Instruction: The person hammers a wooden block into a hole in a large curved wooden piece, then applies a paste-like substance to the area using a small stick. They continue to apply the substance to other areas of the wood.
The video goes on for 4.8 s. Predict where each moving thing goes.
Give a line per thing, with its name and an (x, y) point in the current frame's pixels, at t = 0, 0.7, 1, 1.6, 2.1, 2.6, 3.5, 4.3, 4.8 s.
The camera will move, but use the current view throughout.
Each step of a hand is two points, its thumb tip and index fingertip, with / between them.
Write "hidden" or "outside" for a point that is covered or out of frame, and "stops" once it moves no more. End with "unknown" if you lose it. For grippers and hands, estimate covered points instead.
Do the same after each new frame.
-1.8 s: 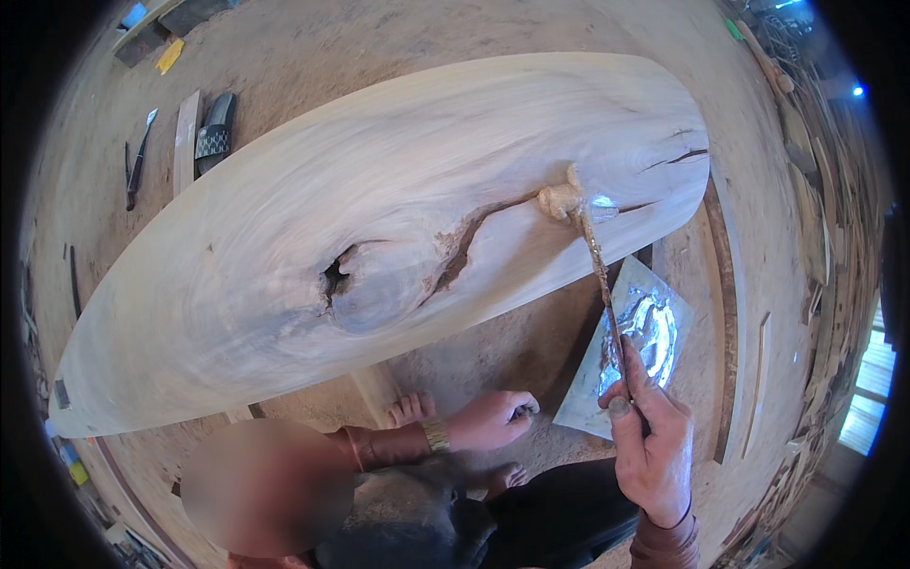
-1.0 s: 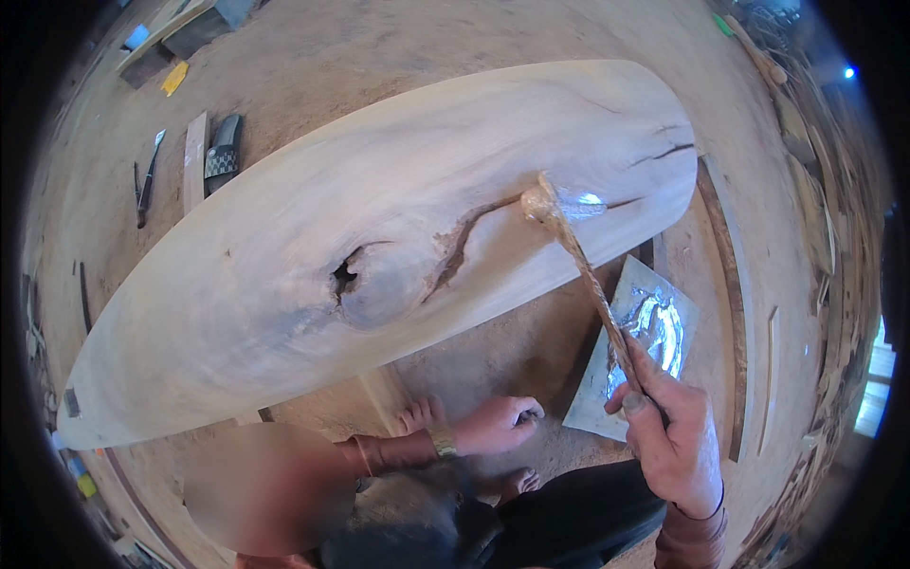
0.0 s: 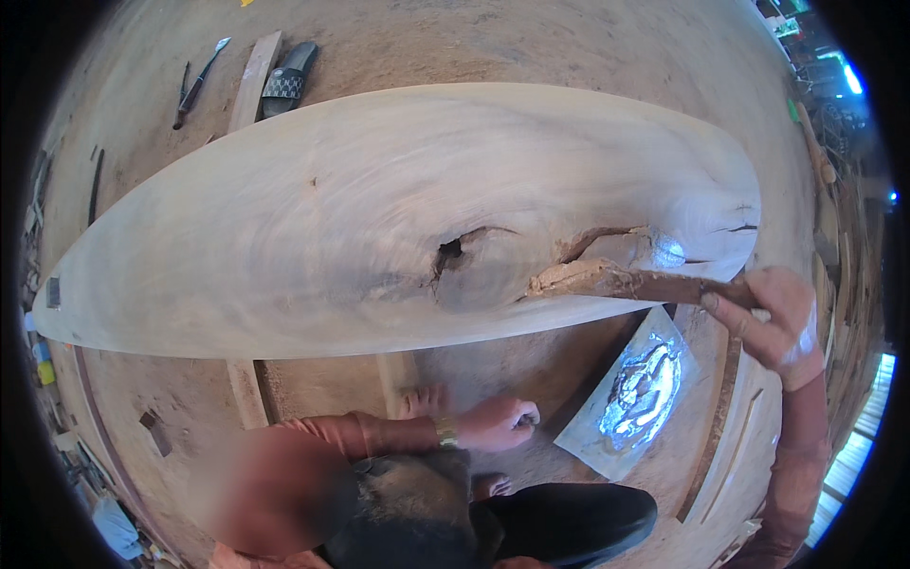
paste-coated wooden spatula: (647, 286) (658, 259) (673, 297) (611, 316) (553, 347) (671, 275) (698, 298) (616, 332) (690, 297)
left hand: (529, 430)/(534, 420) (535, 431)/(538, 422) (536, 434)/(540, 424) (540, 435)/(542, 426) (540, 437)/(542, 429) (533, 433)/(536, 424) (546, 425)/(547, 423) (540, 433)/(543, 424) (500, 421)/(502, 411)
right hand: (729, 309)/(706, 298) (748, 301)/(714, 269) (755, 347)/(730, 313) (635, 443)/(641, 379) (593, 467)/(592, 412) (701, 358)/(703, 323) (711, 391)/(714, 348) (683, 453)/(678, 399) (703, 353)/(708, 331)

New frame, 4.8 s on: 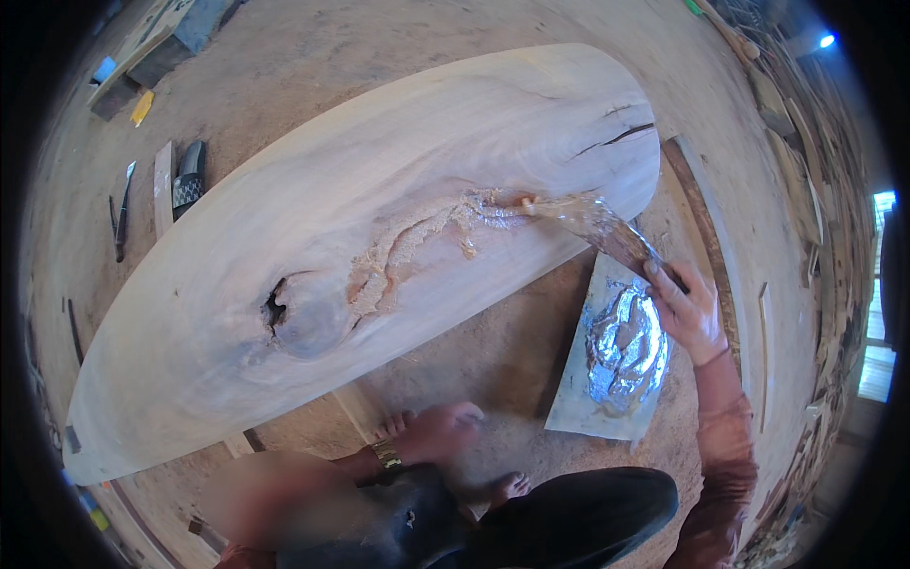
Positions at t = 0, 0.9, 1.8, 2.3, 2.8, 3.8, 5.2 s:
paste-coated wooden spatula: (611, 236) (633, 243) (672, 232) (633, 211) (662, 242) (694, 187) (618, 217)
right hand: (655, 289)/(645, 264) (676, 349)/(667, 300) (700, 291)/(693, 259) (685, 265)/(669, 234) (701, 324)/(696, 281) (716, 272)/(713, 227) (689, 325)/(670, 267)

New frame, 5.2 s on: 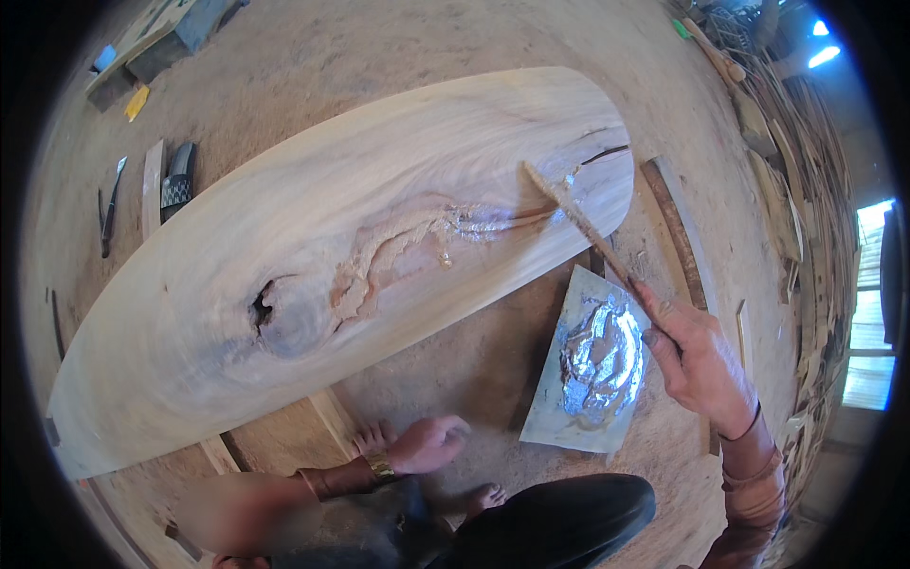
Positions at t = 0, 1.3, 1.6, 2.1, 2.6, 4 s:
paste-coated wooden spatula: (590, 235) (537, 282) (517, 285) (487, 318) (463, 296) (602, 285)
right hand: (658, 337)/(639, 282) (584, 365)/(577, 328) (576, 366)/(563, 326) (553, 376)/(525, 347) (574, 317)/(514, 301) (621, 393)/(625, 331)

